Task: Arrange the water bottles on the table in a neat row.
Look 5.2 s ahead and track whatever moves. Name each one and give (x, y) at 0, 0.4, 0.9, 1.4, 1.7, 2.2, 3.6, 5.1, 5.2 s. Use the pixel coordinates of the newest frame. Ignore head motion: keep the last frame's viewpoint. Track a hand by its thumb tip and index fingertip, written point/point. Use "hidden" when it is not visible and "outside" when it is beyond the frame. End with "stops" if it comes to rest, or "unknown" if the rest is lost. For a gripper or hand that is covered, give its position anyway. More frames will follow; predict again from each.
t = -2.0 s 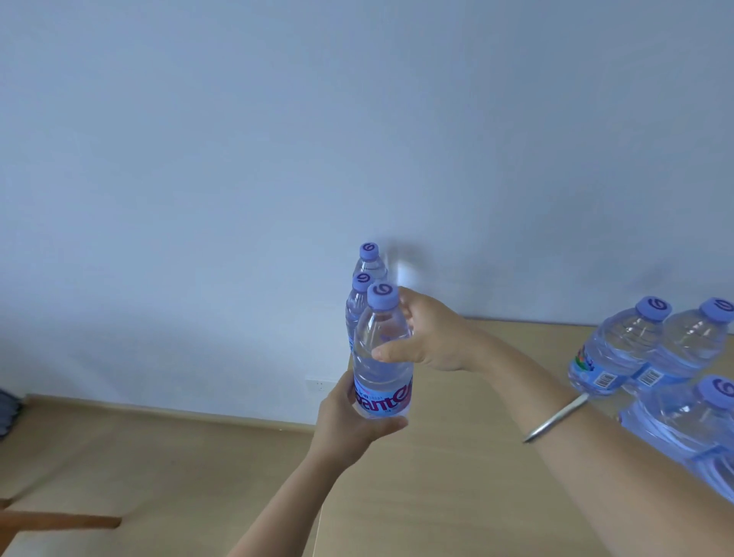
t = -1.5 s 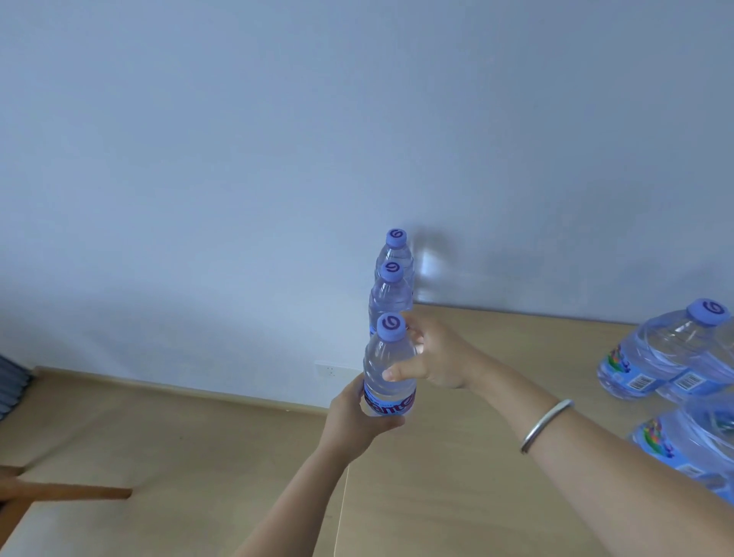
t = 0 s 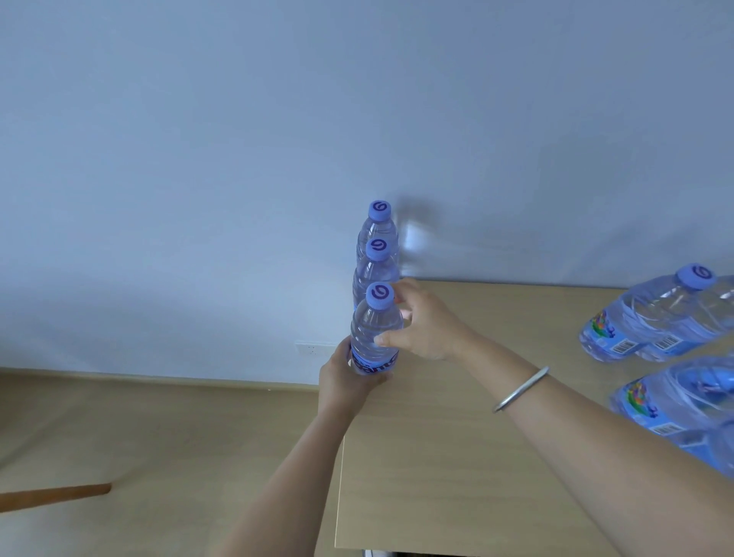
clear water bottle with blue cap: (677, 400) (677, 400) (677, 400) (658, 418) (656, 418) (628, 393) (422, 391) (374, 377) (374, 376)
left hand: (391, 376)/(371, 345) (388, 386)/(365, 362) (531, 442)/(489, 397) (710, 505)/(653, 442) (718, 506)/(658, 439) (727, 543)/(691, 469) (469, 519)/(439, 465) (383, 435)/(368, 387) (384, 433)/(369, 387)
right hand: (375, 337)/(368, 299) (388, 341)/(390, 288) (566, 400)/(562, 367) outside outside outside (452, 437)/(434, 366) (371, 406)/(362, 348) (370, 403)/(361, 344)

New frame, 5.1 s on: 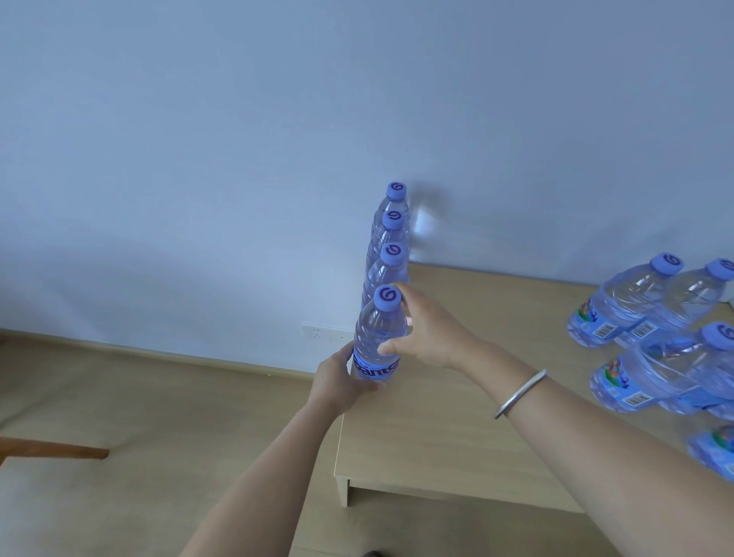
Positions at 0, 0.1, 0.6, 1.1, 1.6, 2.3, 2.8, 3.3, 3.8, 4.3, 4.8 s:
clear water bottle with blue cap: (656, 370) (656, 370) (656, 370) (656, 370) (656, 370) (658, 367) (668, 365) (699, 356) (674, 315) (671, 297) (620, 326)
left hand: (384, 386)/(373, 346) (384, 385)/(374, 346) (385, 381)/(371, 348) (400, 411)/(367, 374) (514, 415)/(483, 375) (647, 393)/(614, 345) (624, 405)/(580, 360) (686, 448)/(692, 421) (675, 414)/(638, 351) (661, 412)/(621, 354) (635, 446)/(602, 390)
right hand: (378, 346)/(374, 297) (377, 345)/(374, 294) (376, 346)/(375, 293) (430, 360)/(436, 312) (610, 353)/(613, 339) (653, 353)/(678, 333) (671, 346)/(677, 322) outside/(728, 302) (718, 268)/(709, 249) (727, 244)/(701, 231) (679, 287)/(625, 267)

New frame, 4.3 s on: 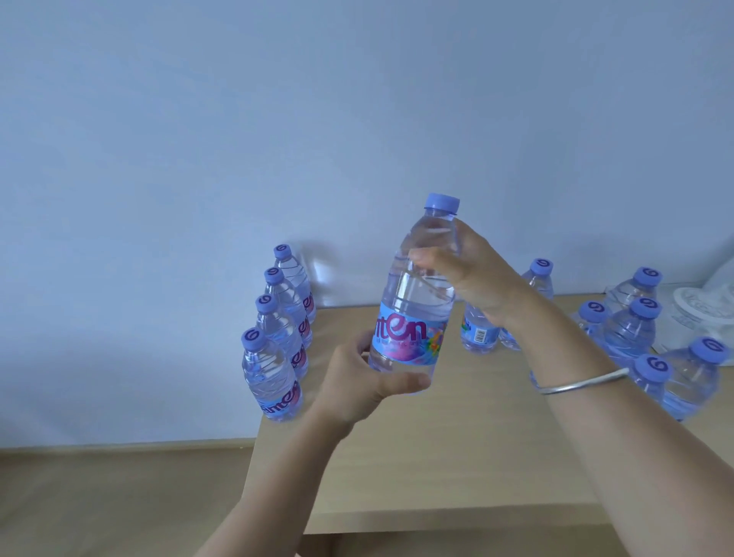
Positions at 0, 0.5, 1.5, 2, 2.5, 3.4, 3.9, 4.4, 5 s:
clear water bottle with blue cap: (419, 296) (382, 324) (362, 320) (341, 299) (334, 298) (328, 293) (327, 285) stops
clear water bottle with blue cap: (481, 327) (481, 327) (481, 327) (481, 327) (481, 327) (481, 327) (481, 327) (483, 306) (450, 306)
left hand: (426, 386)/(409, 347) (389, 414)/(390, 378) (372, 369)/(359, 365) (355, 343)/(352, 335) (346, 341)/(340, 331) (337, 333)/(336, 319) (356, 346)/(351, 341) (381, 351)/(380, 344) (396, 377)/(393, 364)
right hand: (406, 254)/(410, 247) (363, 289)/(353, 282) (336, 301)/(341, 277) (323, 283)/(329, 262) (318, 284)/(322, 264) (315, 281)/(325, 260) (395, 274)/(405, 251) (465, 294)/(496, 279) (435, 298)/(453, 273)

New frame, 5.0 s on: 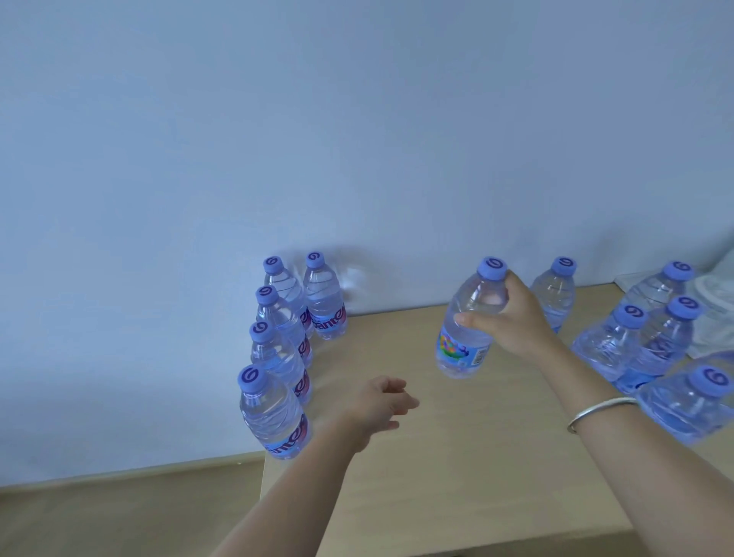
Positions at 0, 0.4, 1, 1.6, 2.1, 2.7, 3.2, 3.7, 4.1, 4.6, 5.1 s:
clear water bottle with blue cap: (471, 319) (431, 341) (398, 320) (385, 313) (362, 323) (343, 334) (331, 322) (325, 319) stops
left hand: (417, 403)/(409, 385) (424, 441)/(441, 395) (432, 414)/(389, 368) (398, 410)/(388, 368) (387, 400)/(369, 365) (361, 407)/(353, 390) (353, 391)/(360, 378) (346, 380)/(347, 359) (345, 380)/(342, 364) (389, 366)/(375, 350) (490, 355)/(477, 337)
right hand: (456, 312)/(473, 282) (440, 329)/(415, 287) (368, 307)/(391, 249) (374, 298)/(359, 246) (349, 306)/(343, 268) (327, 337)/(336, 301) (320, 333)/(326, 302) (314, 330)/(322, 297) (313, 332)/(319, 295) (439, 270)/(446, 253) (534, 277)/(575, 269)

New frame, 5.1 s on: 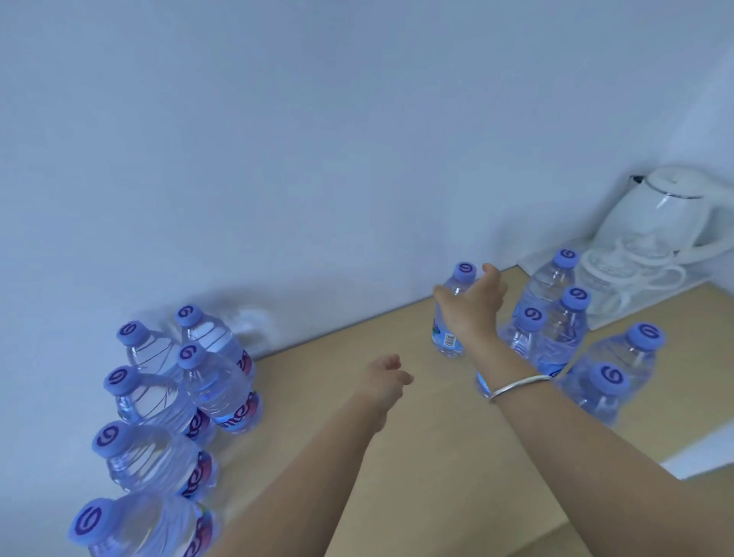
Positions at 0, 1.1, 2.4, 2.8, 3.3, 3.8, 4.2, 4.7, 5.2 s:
clear water bottle with blue cap: (453, 310) (358, 339) (278, 390) (255, 403) (258, 412) (228, 446) (225, 439) stops
left hand: (410, 379)/(397, 358) (316, 380)/(361, 392) (241, 471)/(298, 446) (233, 500)/(302, 458) (233, 495)/(268, 472) (267, 514)/(259, 492) (262, 494)/(260, 482) (263, 489)/(255, 474) (263, 490)/(262, 472)
right hand: (439, 288)/(477, 271) (351, 333)/(342, 307) (237, 388)/(230, 352) (198, 390)/(207, 366) (211, 384)/(217, 377) (192, 438)/(190, 426) (197, 439)/(201, 423) (192, 441)/(184, 415) (191, 443)/(183, 407)

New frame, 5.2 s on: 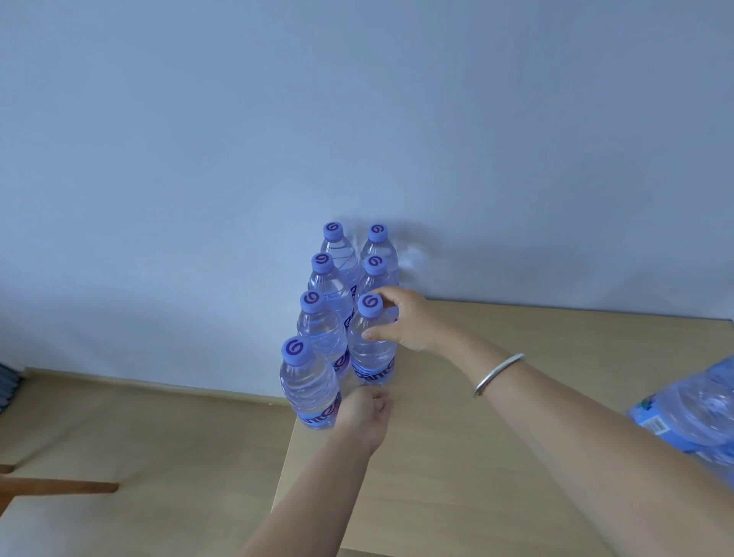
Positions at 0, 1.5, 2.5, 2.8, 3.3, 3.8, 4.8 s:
clear water bottle with blue cap: (688, 411) (669, 398) (459, 405) (447, 404) (421, 406) (396, 405) (358, 396)
left hand: (385, 399)/(385, 386) (550, 445)/(547, 432) (411, 419)/(443, 413) (398, 453)/(425, 424) (384, 439)/(415, 446) (368, 446)/(381, 440) (355, 446)/(359, 428)
right hand: (357, 332)/(359, 302) (670, 359)/(696, 364) (453, 349)/(489, 315) (444, 338)/(475, 330) (417, 389)/(408, 331) (376, 374)/(389, 350) (338, 376)/(358, 349)

